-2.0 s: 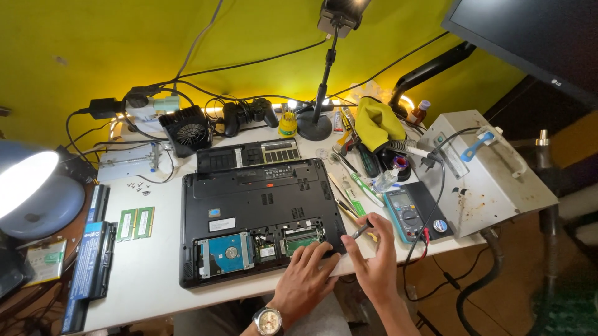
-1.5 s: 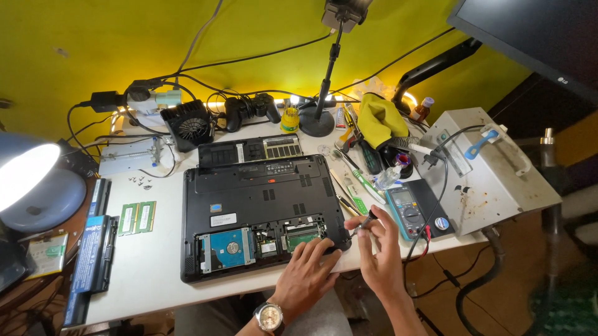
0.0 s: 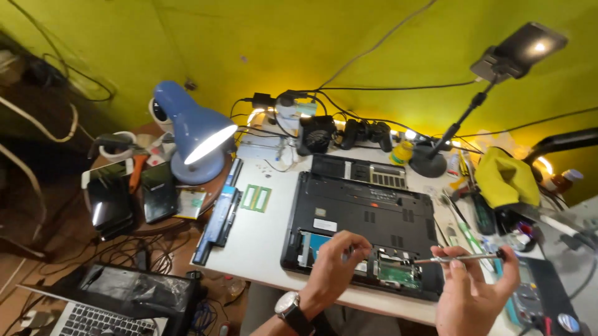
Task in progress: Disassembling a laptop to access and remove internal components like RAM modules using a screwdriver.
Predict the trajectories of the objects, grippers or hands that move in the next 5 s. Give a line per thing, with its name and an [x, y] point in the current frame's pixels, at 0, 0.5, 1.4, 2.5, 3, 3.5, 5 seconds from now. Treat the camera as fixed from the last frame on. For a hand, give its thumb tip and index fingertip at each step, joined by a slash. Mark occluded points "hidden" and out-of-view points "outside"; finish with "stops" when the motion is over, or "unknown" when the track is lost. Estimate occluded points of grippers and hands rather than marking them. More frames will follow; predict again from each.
silver precision screwdriver: [462, 258] [452, 254] [496, 259] [467, 245] [468, 242] [469, 241] [474, 243]
left hand: [366, 248]/[369, 250] [249, 171]/[255, 170] [332, 220]/[335, 215] [417, 291]/[417, 251] [417, 291]/[417, 251] [416, 290]/[416, 250] [407, 299]/[417, 257]
right hand: [457, 260]/[503, 248] [456, 257]/[503, 244] [491, 264]/[547, 266] [450, 252]/[474, 231] [456, 251]/[470, 228] [450, 249]/[471, 226] [459, 247]/[475, 228]

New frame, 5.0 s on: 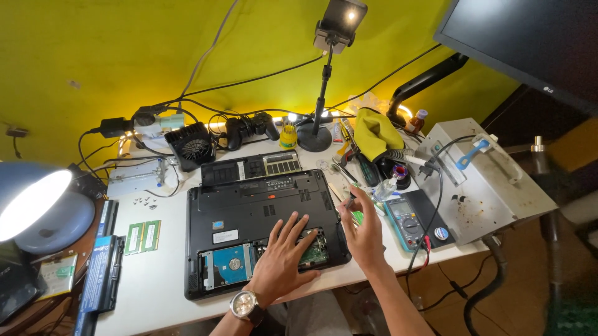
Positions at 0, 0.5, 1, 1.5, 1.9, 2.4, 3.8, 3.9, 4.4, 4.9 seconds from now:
silver precision screwdriver: [350, 203] [348, 202] [344, 206] [375, 196] [349, 201] [355, 205] stops
metal tweezers: [336, 194] [336, 194] [336, 194] [336, 194] [336, 194] [336, 194] [336, 194] [336, 194] [367, 227] [369, 257]
left hand: [321, 272]/[319, 231] [331, 271]/[332, 265] [340, 266]/[335, 258] [317, 270]/[308, 258] [313, 271]/[308, 258] [311, 272]/[299, 259] [333, 268]/[338, 264] [327, 267]/[331, 261] [322, 269]/[315, 258] [322, 269]/[315, 257]
right hand: [344, 210]/[351, 188] [346, 210]/[354, 184] [340, 216]/[346, 191] [369, 199]/[381, 182] [351, 215]/[350, 212] [342, 268]/[338, 263] [346, 200]/[348, 200] [354, 200]/[351, 204] [356, 232]/[357, 223] [353, 259]/[361, 256]

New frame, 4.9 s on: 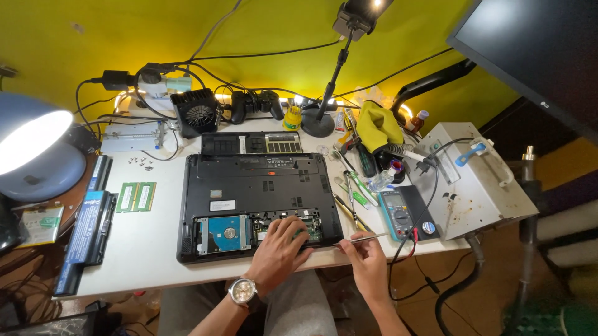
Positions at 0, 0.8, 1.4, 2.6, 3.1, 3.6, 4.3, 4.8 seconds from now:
metal tweezers: [363, 239] [360, 242] [358, 238] [407, 266] [383, 246] [376, 245] [372, 247] [360, 255]
left hand: [314, 248]/[307, 236] [314, 248]/[308, 238] [313, 247]/[306, 241] [327, 255]/[328, 248] [330, 243]/[327, 233] [329, 245]/[328, 237] [326, 244]/[328, 234] [334, 260]/[328, 254]
right hand: [344, 242]/[351, 240] [341, 242]/[346, 243] [339, 239]/[349, 240] [390, 257]/[391, 258] [367, 242]/[364, 242] [359, 241]/[355, 242] [357, 242]/[354, 243] [340, 252]/[340, 249]

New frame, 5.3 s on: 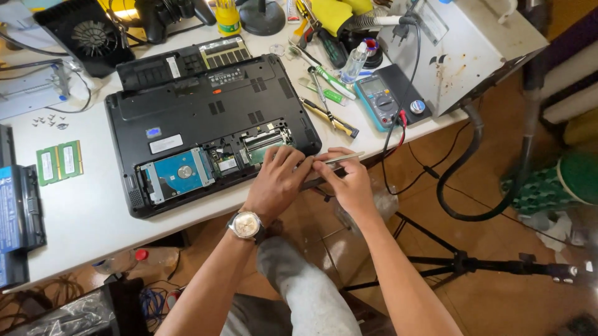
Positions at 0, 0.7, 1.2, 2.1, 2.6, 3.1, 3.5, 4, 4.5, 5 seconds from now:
metal tweezers: [338, 159] [313, 242] hidden hidden hidden hidden [236, 181] [223, 180] [197, 182] [174, 151]
small black plastic card: hidden hidden hidden hidden hidden [341, 200] [291, 164] [289, 188] [269, 181] [249, 151]
left hand: [309, 166]/[310, 162] [306, 248]/[312, 243] [298, 235]/[302, 231] [291, 236]/[295, 232] unknown
right hand: [314, 164]/[318, 161] [336, 243]/[336, 235] [323, 222]/[327, 209] [322, 254]/[324, 244] [346, 200]/[348, 208] [345, 196]/[343, 194] [300, 175]/[294, 159] [298, 197]/[295, 175] [285, 183]/[280, 168] [266, 153]/[263, 141]

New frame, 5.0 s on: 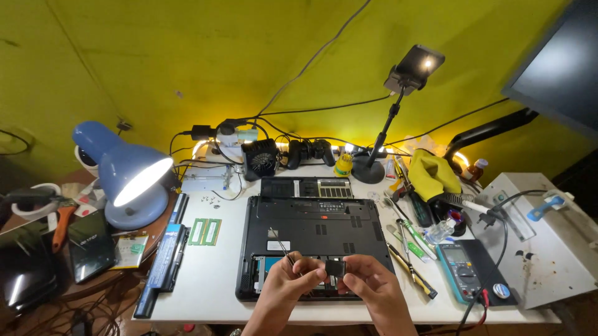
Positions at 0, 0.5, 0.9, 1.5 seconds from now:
metal tweezers: [282, 248] [276, 274] [280, 232] [288, 225]
small black plastic card: [335, 268] [335, 289] [325, 249] [335, 248]
left hand: [324, 270]/[296, 271] [323, 295]/[292, 295] [316, 250]/[292, 252] [325, 246]/[303, 249]
right hand: [347, 274]/[345, 261] [347, 295]/[343, 279] [337, 255]/[333, 245] [343, 259]/[340, 255]

